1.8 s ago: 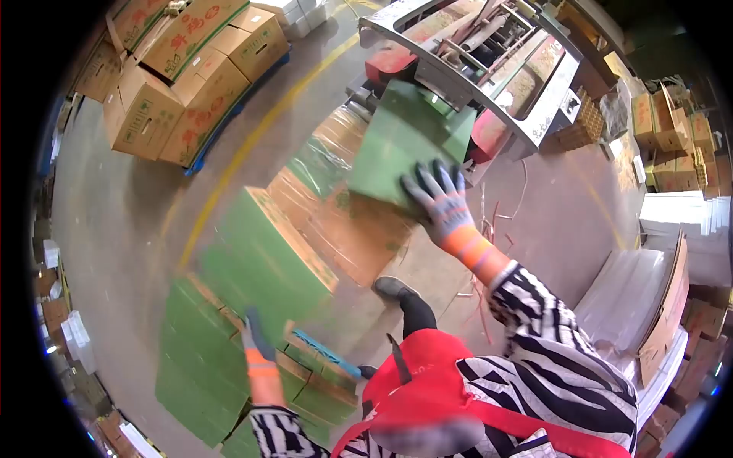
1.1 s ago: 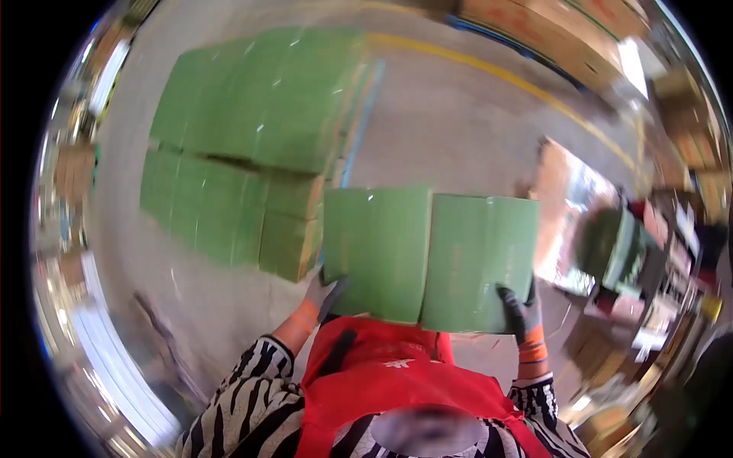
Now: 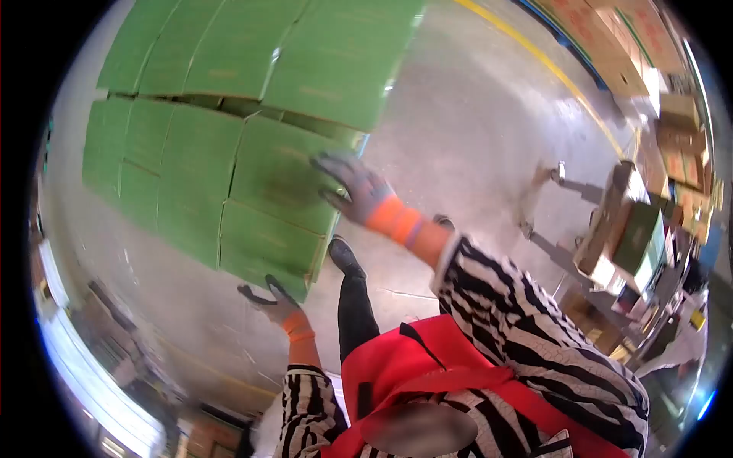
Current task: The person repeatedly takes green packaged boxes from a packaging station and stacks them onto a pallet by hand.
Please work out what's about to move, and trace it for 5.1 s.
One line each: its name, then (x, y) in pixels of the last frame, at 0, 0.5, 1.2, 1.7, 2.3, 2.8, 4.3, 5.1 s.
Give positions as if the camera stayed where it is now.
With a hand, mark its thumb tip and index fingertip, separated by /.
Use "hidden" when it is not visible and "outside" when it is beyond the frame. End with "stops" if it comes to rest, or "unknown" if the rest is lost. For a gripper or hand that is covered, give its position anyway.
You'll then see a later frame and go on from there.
green cardboard box: (637, 236) (596, 215) (619, 214) (593, 243) (527, 263) (146, 307) (103, 160) (54, 177)
green cardboard box: hidden (656, 268) (654, 270) (650, 281) (647, 289) (111, 262) (81, 112) (83, 109)
left hand: (276, 277)/(254, 282) (622, 214)/(609, 208) (645, 223)/(633, 209) (616, 266)/(603, 251) (508, 335)/(475, 287) (130, 355)/(133, 338) (73, 194)/(78, 194) (93, 243)/(98, 239)
right hand: (332, 196)/(328, 160) (635, 308)/(629, 298) (639, 286)/(625, 282) (642, 297)/(627, 288) (624, 317)/(612, 292) (133, 292)/(157, 263) (83, 119)/(88, 115) (94, 177)/(104, 166)

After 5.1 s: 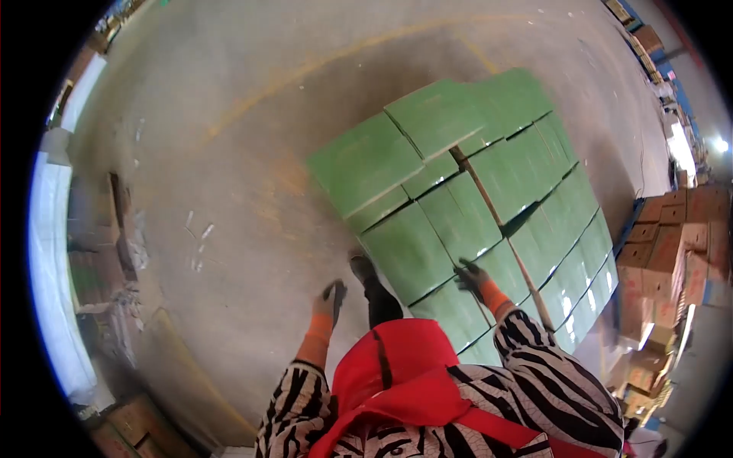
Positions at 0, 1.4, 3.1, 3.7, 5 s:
green cardboard box: hidden (612, 443) (612, 443) (617, 426) (582, 424)
green cardboard box: hidden hidden hidden (606, 427) (603, 398)
left hand: (332, 288)/(336, 284) (614, 444)/(621, 435) (644, 407)/(645, 407) (605, 412)/(602, 404) (549, 432)/(545, 425)
right hand: (459, 268)/(458, 260) (574, 457)/(572, 454) (579, 454)/(575, 451) (601, 437)/(593, 438) (611, 403)/(611, 396)

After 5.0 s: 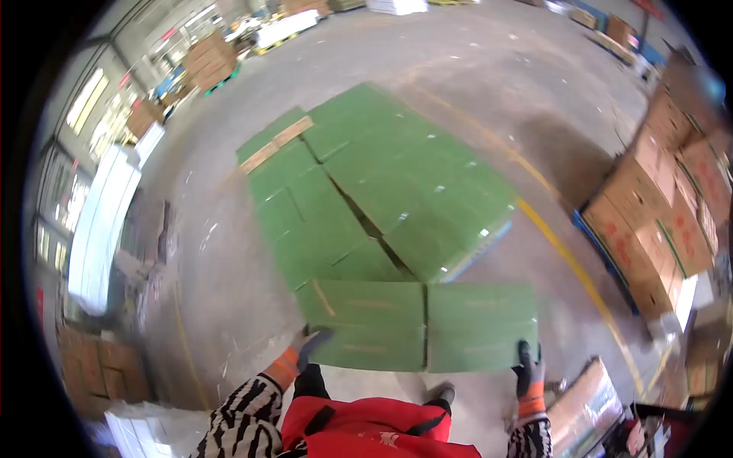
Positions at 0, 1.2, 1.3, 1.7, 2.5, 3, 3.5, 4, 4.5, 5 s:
green cardboard box: (364, 324) (264, 165) stops
green cardboard box: (481, 326) (296, 139) stops
green cardboard box: hidden hidden hidden (590, 428) (590, 428) (586, 402) (412, 289) (259, 185) (269, 181) (270, 182)
green cardboard box: hidden hidden hidden hidden (603, 452) (595, 443) (511, 321) (308, 167) (311, 158) (313, 159)
left hand: (322, 331)/(324, 323) (244, 179)/(247, 180) (238, 182)/(238, 183) (319, 247)/(329, 246) (566, 394)/(559, 383) (560, 389)/(558, 387) (360, 290)/(366, 286) (243, 209)/(246, 208) (257, 200)/(258, 201) (314, 250)/(319, 248)
right hand: (524, 347)/(529, 337) (317, 128)/(331, 125) (318, 137)/(329, 130) (378, 257)/(396, 256) outside outside (541, 361)/(555, 355) (333, 167)/(342, 161) (334, 152)/(345, 146) (366, 261)/(377, 259)

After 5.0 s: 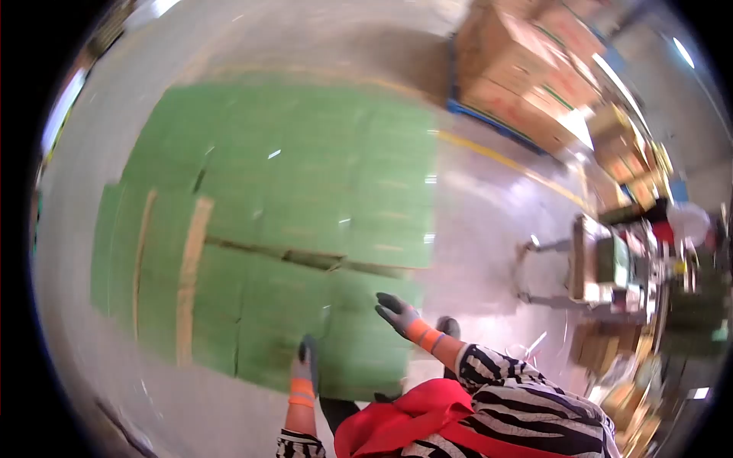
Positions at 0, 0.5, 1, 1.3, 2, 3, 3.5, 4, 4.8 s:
green cardboard box: (612, 260) (612, 260) (597, 256) (580, 260) (248, 371) hidden hidden hidden hidden
green cardboard box: hidden (634, 264) (628, 262) (618, 262) (259, 276) (268, 242) stops
left hand: (290, 344)/(286, 335) (587, 254)/(573, 252) (589, 259)/(581, 255) (559, 271)/(548, 261) (256, 411)/(248, 400) (544, 272)/(529, 257) (600, 256)/(590, 252) (584, 268)/(574, 265) (605, 265)/(597, 263)
right hand: (377, 307)/(379, 293) (630, 295)/(629, 293) (627, 280)/(628, 284) (616, 283)/(619, 278) (300, 241)/(306, 213) (624, 290)/(626, 289) (637, 290)/(633, 292) (634, 286)/(634, 289) (631, 276)/(637, 282)

